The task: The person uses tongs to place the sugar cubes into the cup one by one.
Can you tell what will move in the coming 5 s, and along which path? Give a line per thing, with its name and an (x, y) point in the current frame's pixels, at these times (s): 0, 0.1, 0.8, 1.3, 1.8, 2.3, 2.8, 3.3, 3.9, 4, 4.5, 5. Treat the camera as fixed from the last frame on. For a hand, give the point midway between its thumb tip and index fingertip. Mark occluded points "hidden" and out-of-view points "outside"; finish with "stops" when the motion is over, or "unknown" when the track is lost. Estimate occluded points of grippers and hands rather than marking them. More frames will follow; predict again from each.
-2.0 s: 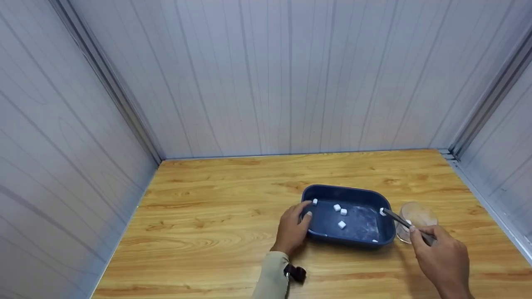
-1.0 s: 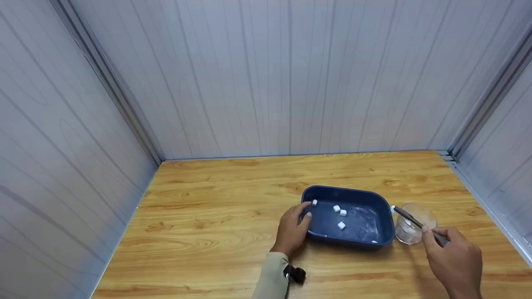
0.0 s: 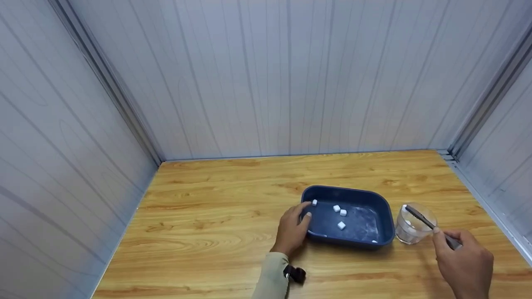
metal tongs: (431, 226) (432, 226) (430, 230) (429, 230) (430, 230) (430, 228) (424, 227) (419, 227) (408, 229) (407, 229) (397, 231) (389, 235)
right hand: (437, 232) (438, 233) (436, 235) (434, 236) (434, 235) (435, 233) (431, 234) (425, 234) (414, 234) (412, 235) (402, 237) (393, 239)

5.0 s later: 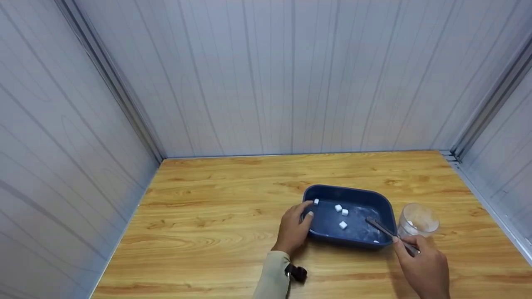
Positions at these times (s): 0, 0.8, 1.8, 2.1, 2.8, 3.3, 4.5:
metal tongs: (391, 235) (374, 238) (365, 236) stops
right hand: (395, 239) (379, 241) (369, 240) (366, 240) stops

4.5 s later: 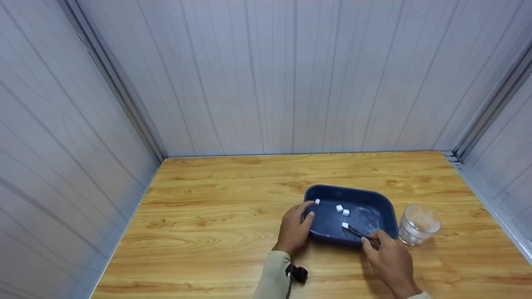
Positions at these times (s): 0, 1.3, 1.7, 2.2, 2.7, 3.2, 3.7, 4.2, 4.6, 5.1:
metal tongs: (363, 236) (366, 234) (369, 234) (374, 232) (378, 232) (380, 232) (384, 232) (388, 233) (392, 233) (396, 232)
white sugar cube: (345, 225) (347, 221) (350, 221) (354, 218) (357, 217) (360, 216) (363, 216) (366, 215) (370, 216) (374, 215)
right hand: (364, 238) (368, 236) (371, 237) (377, 235) (381, 235) (384, 234) (388, 235) (392, 234) (396, 235) (399, 235)

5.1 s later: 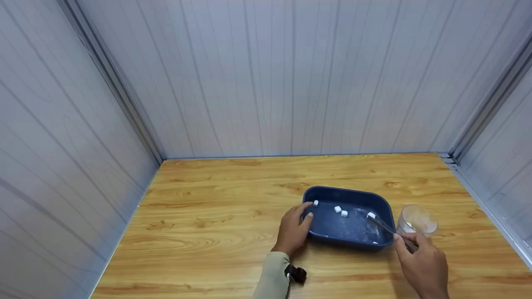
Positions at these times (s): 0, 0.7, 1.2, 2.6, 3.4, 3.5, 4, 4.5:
metal tongs: (393, 233) (399, 232) (404, 233) (427, 230) (431, 234) stops
white sugar cube: (372, 215) (377, 214) (383, 216) (406, 210) (411, 216) stops
right hand: (397, 236) (403, 236) (408, 236) (432, 235) stops

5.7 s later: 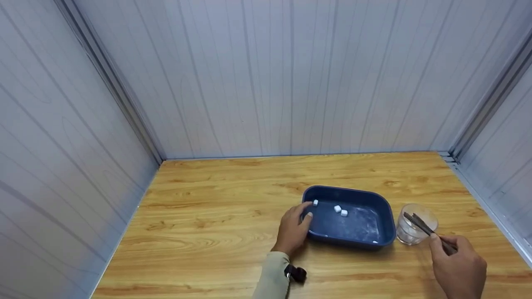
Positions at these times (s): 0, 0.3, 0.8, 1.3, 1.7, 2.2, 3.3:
metal tongs: (430, 232) (430, 231) (426, 228) (409, 227) (395, 228) (384, 227) (368, 224)
right hand: (435, 237) (434, 235) (432, 233) (412, 231) (399, 231) (387, 230) (372, 226)

